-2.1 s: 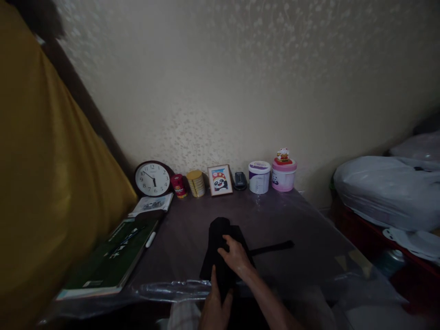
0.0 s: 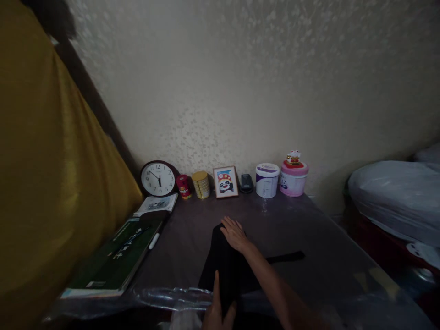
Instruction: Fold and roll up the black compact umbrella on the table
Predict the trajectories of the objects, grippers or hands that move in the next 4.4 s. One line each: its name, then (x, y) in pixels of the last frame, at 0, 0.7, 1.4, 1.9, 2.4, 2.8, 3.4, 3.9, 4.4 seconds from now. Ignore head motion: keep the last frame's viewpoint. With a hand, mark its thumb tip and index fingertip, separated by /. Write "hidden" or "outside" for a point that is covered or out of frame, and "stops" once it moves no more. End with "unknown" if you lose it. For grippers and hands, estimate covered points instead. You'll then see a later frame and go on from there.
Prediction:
left hand: (231, 300)/(215, 273) (232, 301)/(215, 274) (231, 301)/(216, 274) (229, 302)/(211, 275) (231, 305)/(212, 269) (226, 309)/(212, 274) (226, 304)/(210, 276) (227, 301)/(211, 275) (224, 296)/(211, 272)
right hand: (223, 229)/(221, 221) (247, 257)/(245, 249) (229, 268)/(225, 256) (225, 276)/(218, 274) (222, 281)/(214, 283) (219, 293)/(210, 295) (216, 243)/(209, 241) (241, 245)/(236, 242) (246, 247)/(244, 245)

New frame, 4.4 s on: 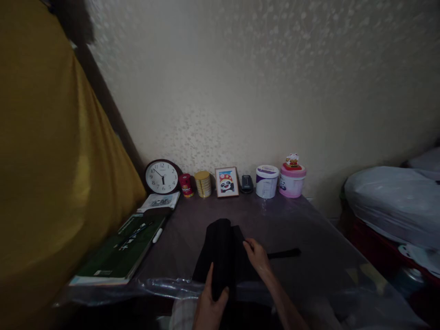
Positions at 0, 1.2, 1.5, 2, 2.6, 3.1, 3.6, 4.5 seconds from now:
black compact umbrella: (222, 258) (224, 257) (226, 255) (227, 253) (230, 251) (230, 256) stops
left hand: (224, 284)/(212, 263) (227, 283)/(215, 266) (228, 276)/(216, 260) (233, 275)/(217, 259) (231, 276)/(220, 258) (234, 285)/(219, 267) (235, 291)/(220, 270) (234, 292)/(220, 269)
right hand: (245, 242)/(243, 241) (244, 232)/(239, 231) (259, 233)/(254, 233) (254, 240)/(253, 238) (255, 235)/(252, 239) (256, 236)/(252, 240) (241, 230)/(238, 231) (236, 232)/(232, 231)

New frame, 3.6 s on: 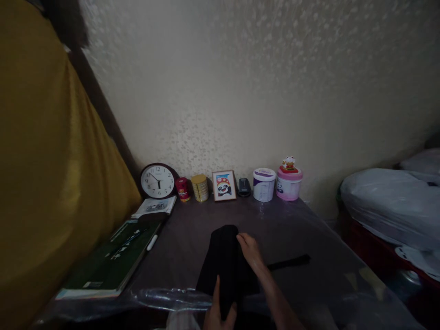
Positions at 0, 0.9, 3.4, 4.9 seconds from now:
black compact umbrella: (226, 264) (224, 265) (235, 266) (245, 268)
right hand: (239, 235)/(235, 236) (234, 237)/(229, 237) (230, 249)/(243, 236) (246, 253)/(249, 242)

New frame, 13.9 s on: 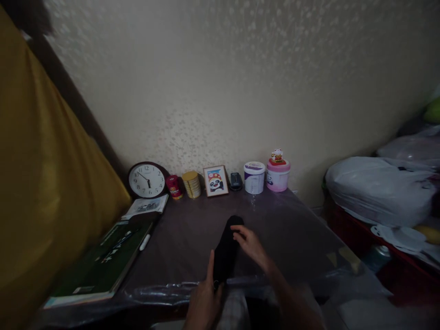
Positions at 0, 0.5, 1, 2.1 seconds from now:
black compact umbrella: (227, 249) (225, 249) (225, 250) (214, 244)
left hand: (219, 283)/(210, 254) (219, 284)/(214, 256) (218, 281)/(213, 255) (193, 273)/(193, 248)
right hand: (236, 235)/(231, 228) (228, 242)/(224, 242) (238, 241)/(235, 240) (260, 242)/(255, 241)

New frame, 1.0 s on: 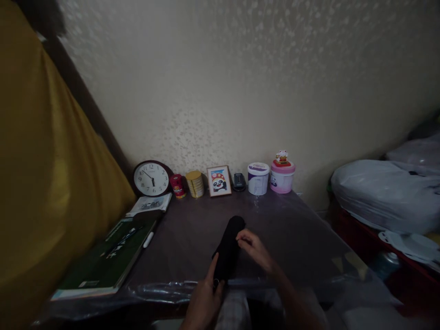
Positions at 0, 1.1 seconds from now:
black compact umbrella: (228, 250) (217, 244)
left hand: (221, 281)/(216, 255) (196, 272)/(196, 247)
right hand: (241, 242)/(238, 241) (263, 244)/(258, 242)

